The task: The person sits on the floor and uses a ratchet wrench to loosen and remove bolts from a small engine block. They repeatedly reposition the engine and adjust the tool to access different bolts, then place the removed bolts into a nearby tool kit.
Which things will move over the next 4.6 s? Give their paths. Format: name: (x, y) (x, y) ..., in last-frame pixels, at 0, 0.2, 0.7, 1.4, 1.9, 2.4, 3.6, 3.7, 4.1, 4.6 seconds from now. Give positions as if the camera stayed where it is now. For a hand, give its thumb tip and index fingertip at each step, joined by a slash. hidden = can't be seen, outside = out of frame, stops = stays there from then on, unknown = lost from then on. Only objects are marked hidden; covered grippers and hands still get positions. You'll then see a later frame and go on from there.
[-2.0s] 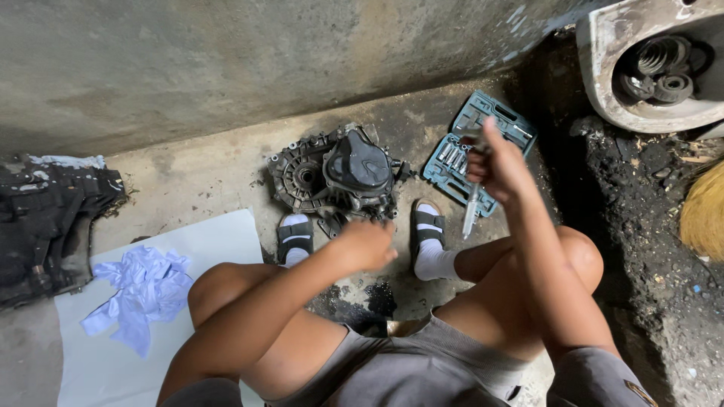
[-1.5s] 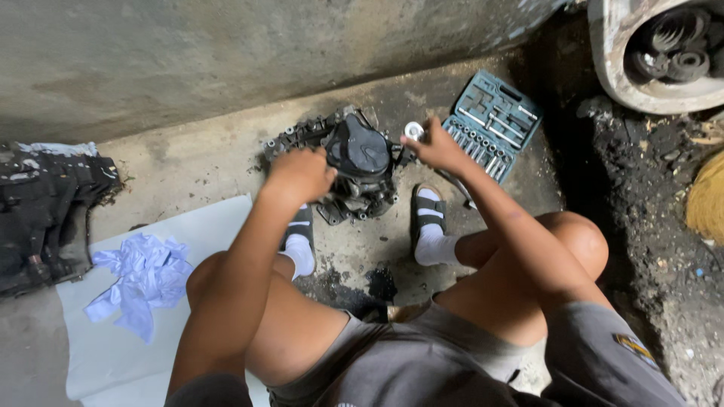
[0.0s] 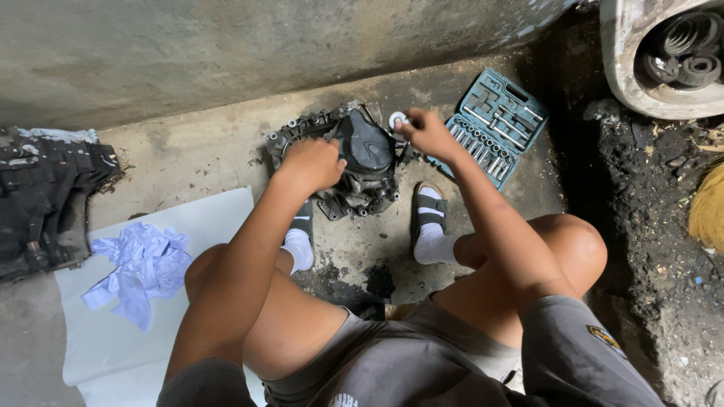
chrome ratchet wrench: (414, 138) (414, 143) (397, 171) (406, 169) (407, 169) (405, 172) (433, 133) (429, 126) (426, 121) (407, 177)
left hand: (342, 163)/(329, 151) (340, 170)/(326, 156) (369, 137)/(365, 125) (410, 124)/(404, 127) (410, 118)/(404, 119) (406, 119)/(398, 130) (416, 135)/(395, 137) (417, 139)/(395, 139) (412, 134)/(396, 133) (404, 127)/(396, 135)
right hand: (393, 124)/(395, 120) (402, 120)/(400, 120) (393, 120)/(391, 137) (409, 170)/(405, 162) (406, 167)/(395, 182) (408, 168)/(400, 187) (444, 146)/(445, 133) (444, 131)/(444, 120) (430, 111)/(438, 105) (403, 186)/(407, 186)

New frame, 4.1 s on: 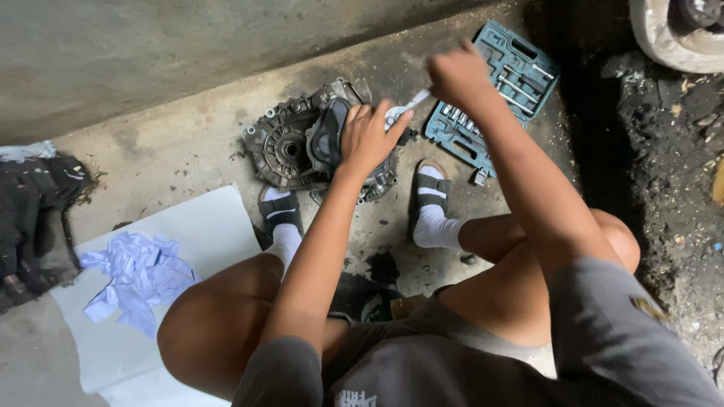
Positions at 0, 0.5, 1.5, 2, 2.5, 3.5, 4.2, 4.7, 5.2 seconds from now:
chrome ratchet wrench: (421, 97) (404, 162) (405, 159) (438, 116) (415, 154) (409, 158) (419, 90) (394, 164) (406, 83)
left hand: (406, 115)/(388, 113) (396, 108)/(388, 116) (401, 105)/(396, 109) (400, 102)/(392, 113) (404, 103)/(395, 107) (403, 108)/(396, 108) (394, 132)/(384, 103) (385, 128)/(396, 109) (394, 130)/(383, 106)
right hand: (425, 85)/(433, 76) (400, 172)/(405, 169) (397, 179)/(403, 179) (451, 125)/(447, 117) (406, 185)/(413, 170) (406, 185)/(419, 181) unknown

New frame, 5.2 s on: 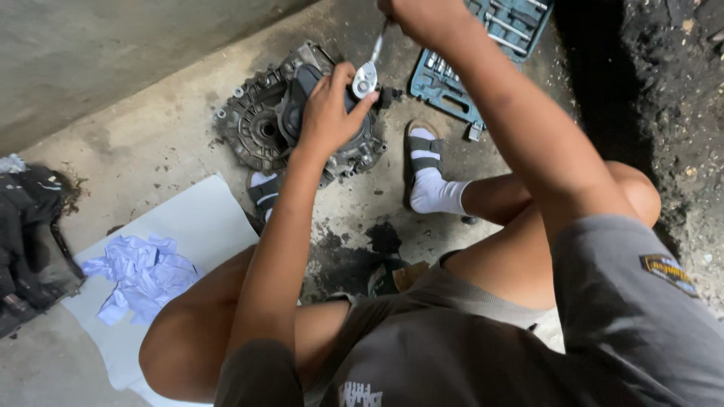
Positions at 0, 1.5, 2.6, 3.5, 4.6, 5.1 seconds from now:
chrome ratchet wrench: (380, 38) (425, 114) (393, 149) (391, 167) (413, 150) (408, 147)
left hand: (374, 95)/(357, 70) (385, 119)/(396, 88) (369, 120)/(386, 103) (390, 116)/(380, 121) (398, 92)/(391, 98) (401, 104)/(388, 109)
right hand: (404, 19)/(405, 17) (420, 123)/(417, 109) (388, 148)/(382, 148) (389, 157)/(382, 172) (421, 145)/(414, 167) (415, 146)/(425, 180)

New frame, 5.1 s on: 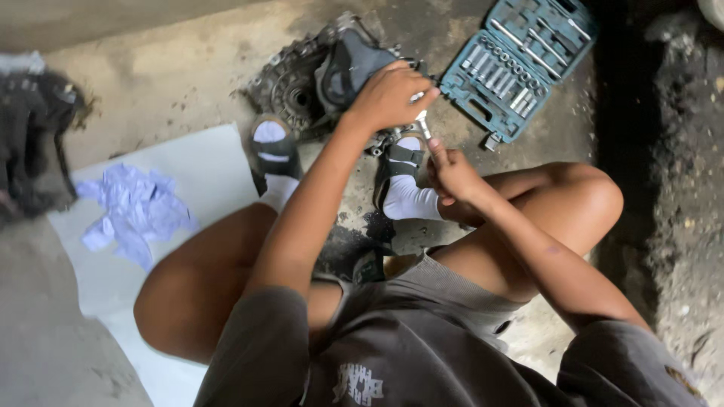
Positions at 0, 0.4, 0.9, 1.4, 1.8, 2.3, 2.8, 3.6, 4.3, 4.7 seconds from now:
chrome ratchet wrench: (429, 138) (426, 148) (447, 124) (447, 105) (431, 141) (442, 72) (438, 127) (419, 129) (414, 135) (450, 90)
left hand: (432, 92)/(418, 95) (426, 91)/(413, 101) (425, 101)/(415, 107) (412, 105)/(415, 81) (406, 97)/(412, 85) (410, 102)/(409, 82) (403, 92)/(412, 84) (407, 85)/(405, 83) (408, 89)/(409, 87) (413, 97)/(414, 90)
right hand: (435, 139)/(437, 174) (428, 147)/(438, 186) (448, 127)/(489, 143) (448, 103)/(462, 122) (420, 165)/(422, 163) (459, 70)/(463, 65) (443, 146)/(440, 141) (418, 142)/(417, 119) (408, 144)/(414, 123) (450, 97)/(436, 88)

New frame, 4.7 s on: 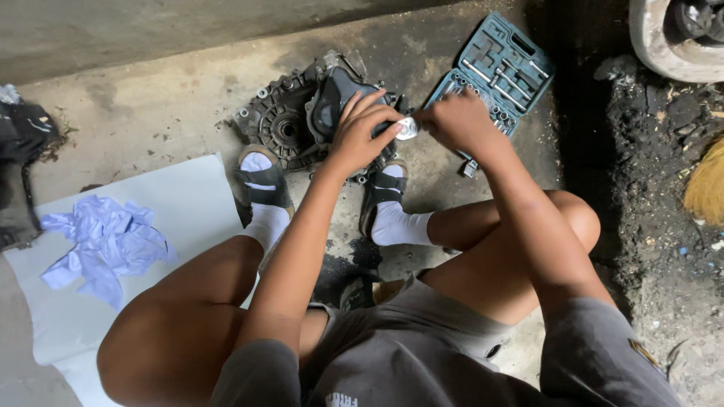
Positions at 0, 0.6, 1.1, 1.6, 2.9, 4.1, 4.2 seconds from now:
chrome ratchet wrench: (430, 121) (402, 163) (421, 111) (419, 150) (417, 94) (414, 154) (391, 165)
left hand: (396, 127)/(397, 121) (399, 119)/(397, 118) (397, 122)/(391, 119) (400, 118)/(391, 122) (393, 126)/(380, 129) (401, 119)/(398, 117) (403, 120)/(400, 118)
right hand: (430, 128)/(416, 119) (396, 170)/(403, 167) (423, 115)/(412, 111) (406, 162)/(406, 143) (421, 109)/(408, 108) (400, 162)/(410, 156) (382, 161)/(394, 160)

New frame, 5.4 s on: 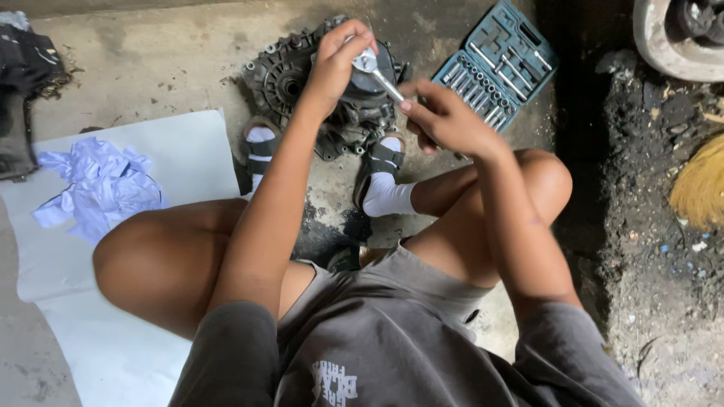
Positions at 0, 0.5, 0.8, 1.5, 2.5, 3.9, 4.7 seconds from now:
chrome ratchet wrench: (391, 89) (423, 28) (410, 60) (398, 80) (390, 102) (393, 101) (406, 71)
small engine block with dark cover: (324, 86) (324, 86) (324, 86) (324, 86) (324, 81) (326, 68) (324, 74)
left hand: (373, 41)/(376, 51) outside/(393, 3) (383, 26)/(388, 38) (373, 46)/(379, 54) (378, 46)/(380, 50) (386, 49)/(379, 54) (379, 42)/(370, 57)
right hand: (404, 106)/(398, 103) (433, 40)/(434, 47) (419, 61)/(414, 64) (408, 89)/(402, 96) (395, 112)/(392, 135) (398, 107)/(421, 144) (412, 77)/(438, 100)

